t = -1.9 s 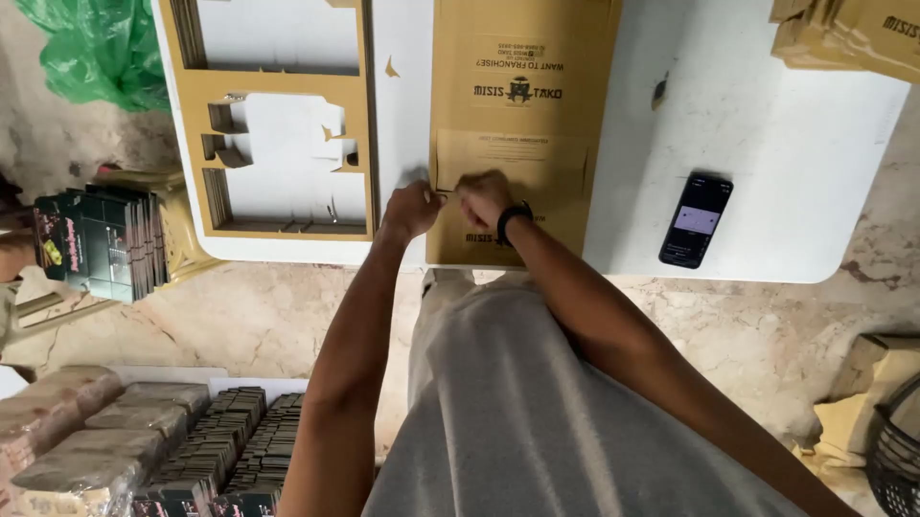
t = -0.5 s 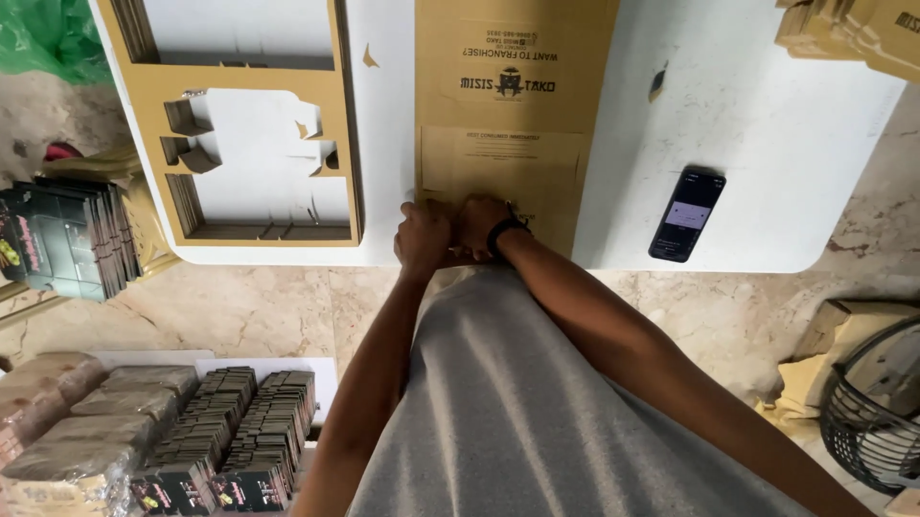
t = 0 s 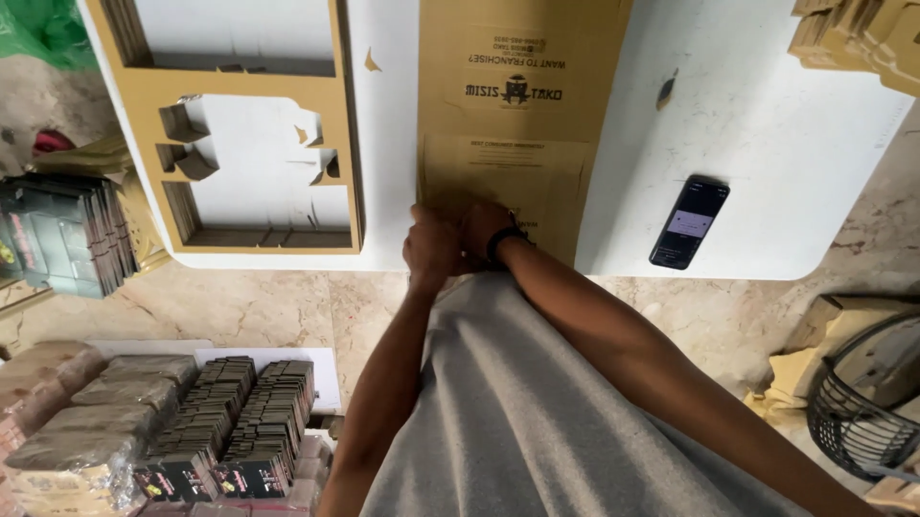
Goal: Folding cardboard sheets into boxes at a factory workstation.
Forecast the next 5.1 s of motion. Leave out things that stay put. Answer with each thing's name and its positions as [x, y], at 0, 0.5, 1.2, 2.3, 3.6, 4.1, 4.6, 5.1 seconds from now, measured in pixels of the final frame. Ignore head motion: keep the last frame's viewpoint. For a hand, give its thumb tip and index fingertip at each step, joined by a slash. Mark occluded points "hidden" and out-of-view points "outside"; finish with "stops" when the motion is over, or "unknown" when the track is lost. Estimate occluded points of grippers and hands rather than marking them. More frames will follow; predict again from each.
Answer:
left hand: [441, 226]/[428, 221] [444, 227]/[431, 218] [441, 230]/[433, 223] [515, 231]/[483, 173] [583, 224]/[553, 144] [583, 228]/[555, 142] [575, 226]/[548, 139] [517, 235]/[570, 171]
right hand: [465, 233]/[468, 241] [459, 223]/[462, 230] [458, 226]/[463, 233] [560, 245]/[552, 241] [579, 229]/[577, 223] [579, 234]/[579, 225] [572, 233]/[578, 223] [590, 250]/[577, 256]

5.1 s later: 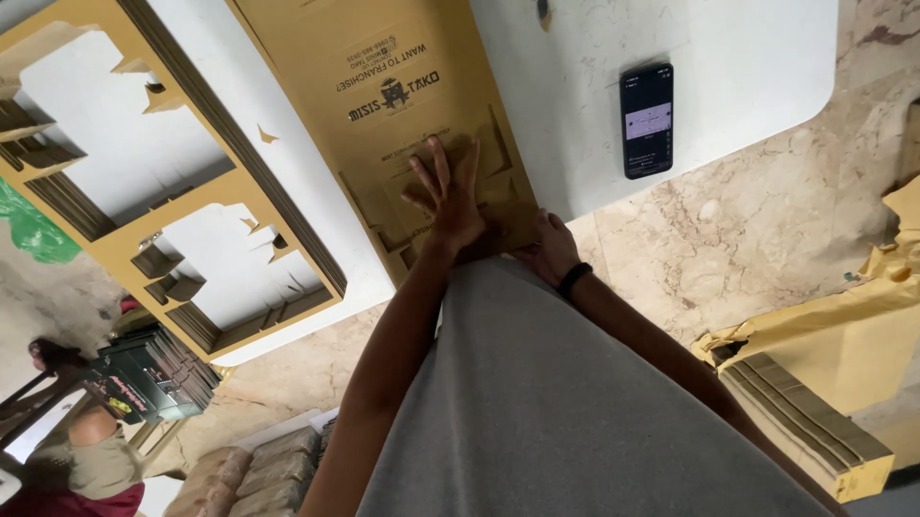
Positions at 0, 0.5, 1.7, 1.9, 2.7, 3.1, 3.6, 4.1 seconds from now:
left hand: [464, 222]/[476, 141] [449, 212]/[476, 139] [499, 218]/[482, 138] [499, 221]/[476, 140] [497, 178]/[445, 115] [496, 183]/[448, 117] [492, 183]/[450, 117] [394, 224]/[374, 191]
right hand: [538, 204]/[541, 211] [535, 208]/[535, 214] [495, 211]/[509, 220] [507, 174]/[525, 186] [506, 177]/[519, 188] [496, 174]/[518, 186] [504, 158]/[496, 177] [509, 149]/[510, 168]

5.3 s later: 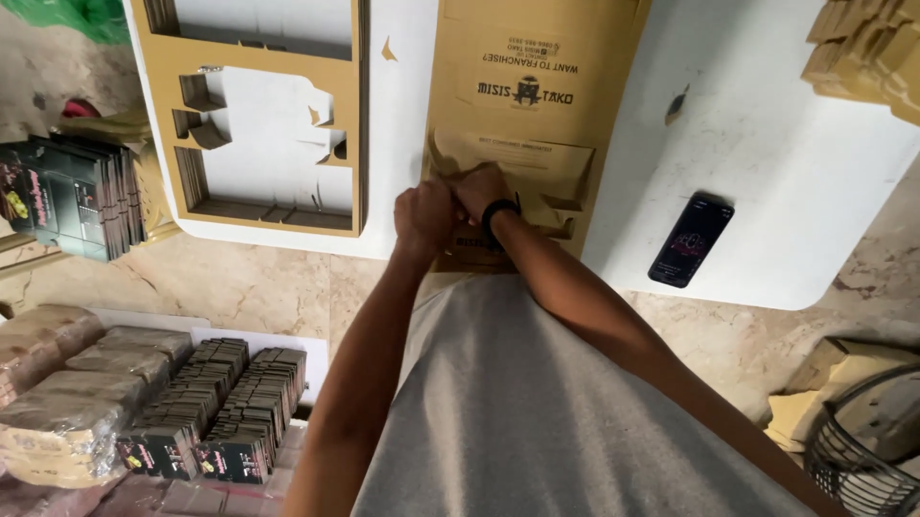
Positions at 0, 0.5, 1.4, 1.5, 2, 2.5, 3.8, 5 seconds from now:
bundle of brown printed box blanks: [509, 198] [509, 197] [515, 188] [512, 184] [515, 189] [500, 220] [400, 342] outside
left hand: [442, 200]/[438, 202] [439, 206]/[431, 209] [449, 195]/[433, 187] [470, 182]/[444, 178] [466, 179]/[447, 185] [405, 172]/[425, 196] [379, 392]/[370, 381] [805, 246]/[794, 224]
right hand: [443, 183]/[453, 206] [451, 218]/[466, 232] [465, 209]/[463, 220] [471, 204]/[467, 218] [476, 195]/[478, 208] [515, 281]/[519, 277] [550, 223]/[558, 216] [812, 361]/[793, 271]

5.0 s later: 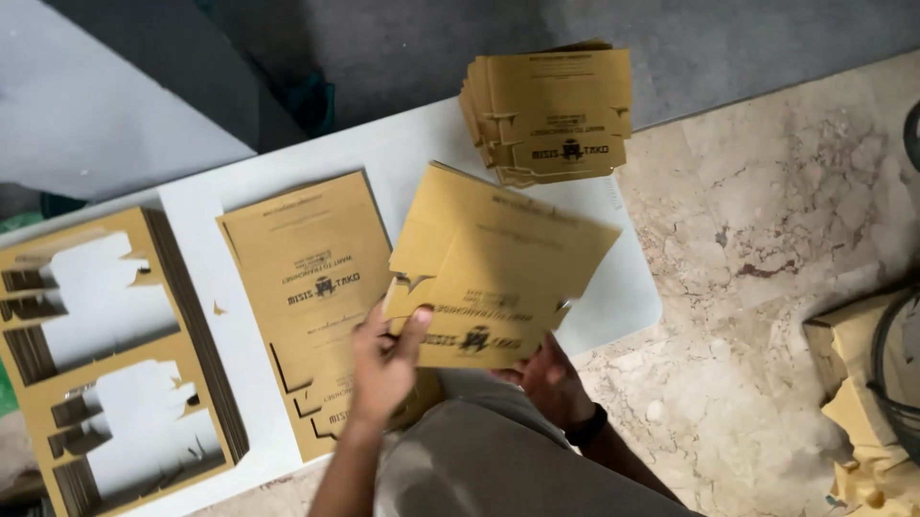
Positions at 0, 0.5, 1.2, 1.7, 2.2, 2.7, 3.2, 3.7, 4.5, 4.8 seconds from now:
bundle of long brown die-cut cardboard sheets: [331, 307] [331, 307] [331, 305] [247, 248] [198, 451] [290, 282] [336, 313] [346, 301] stops
bundle of brown printed box blanks: [496, 270] [584, 80] [524, 160] stops
left hand: [424, 313]/[427, 301] [386, 359]/[385, 342] [366, 430]/[374, 399] [215, 330]/[209, 317] unknown
right hand: [551, 378]/[524, 317] [611, 144]/[624, 130] [603, 246]/[610, 241] [465, 368]/[465, 357] [406, 403]/[444, 336] [394, 365]/[403, 363] [405, 357]/[412, 354] [392, 356]/[413, 350] [401, 383]/[418, 350] [403, 379]/[418, 347]

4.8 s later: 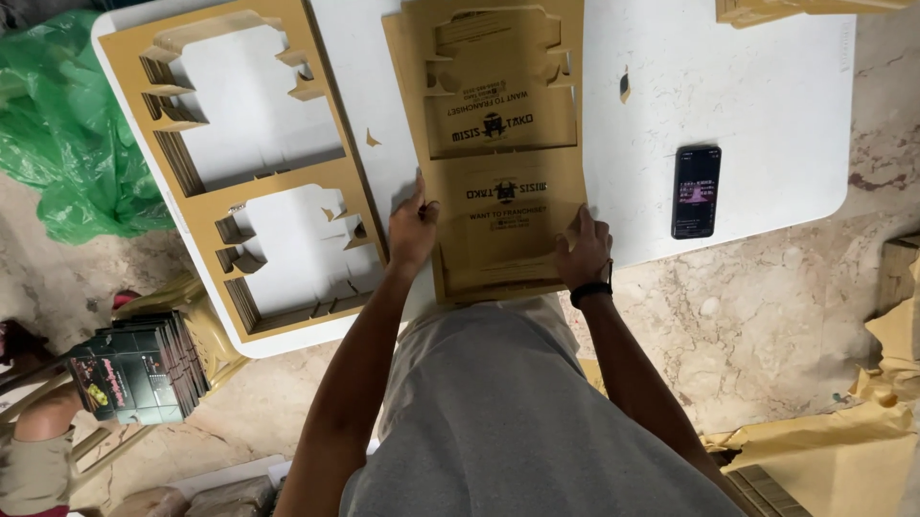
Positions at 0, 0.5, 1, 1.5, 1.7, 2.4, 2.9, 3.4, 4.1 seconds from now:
left hand: [432, 204]/[420, 179] [438, 192]/[440, 193] [450, 206]/[440, 209] [451, 179]/[437, 201] [444, 172]/[431, 197] [436, 217]/[421, 212] [444, 241]/[434, 224] [449, 258]/[437, 254] [468, 248]/[439, 246]
right hand: [561, 240]/[584, 207] [462, 197]/[469, 223] [462, 201]/[469, 217] [453, 190]/[467, 214] [460, 200]/[469, 223] [460, 206]/[469, 229] [451, 223]/[466, 237] [467, 244]/[488, 253] [471, 256]/[489, 262]

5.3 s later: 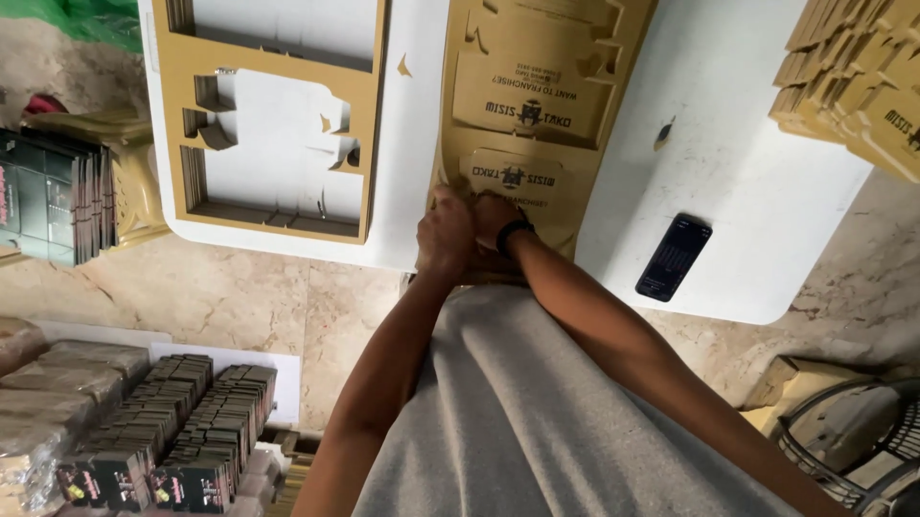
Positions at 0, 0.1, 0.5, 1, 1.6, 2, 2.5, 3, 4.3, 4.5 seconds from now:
bundle of long brown die-cut cardboard sheets: [523, 141] [521, 138] [519, 143] [520, 146] [520, 160] [523, 153] [531, 158] [530, 156] [529, 165] [531, 166]
left hand: [454, 209]/[439, 196] [452, 209]/[435, 190] [454, 204]/[431, 207] [458, 194]/[452, 182] [461, 228]/[422, 207] [433, 260]/[413, 257] [447, 261]/[413, 246] [440, 249]/[430, 253] [459, 274]/[445, 261] [459, 276]/[444, 258]
right hand: [473, 220]/[478, 236] [474, 221]/[478, 237] [451, 233]/[472, 249] [468, 186]/[469, 205] [506, 201]/[501, 220] [505, 245]/[509, 261] [553, 206]/[554, 199] [546, 207]/[546, 201] [510, 279]/[514, 264] [506, 280]/[509, 261]

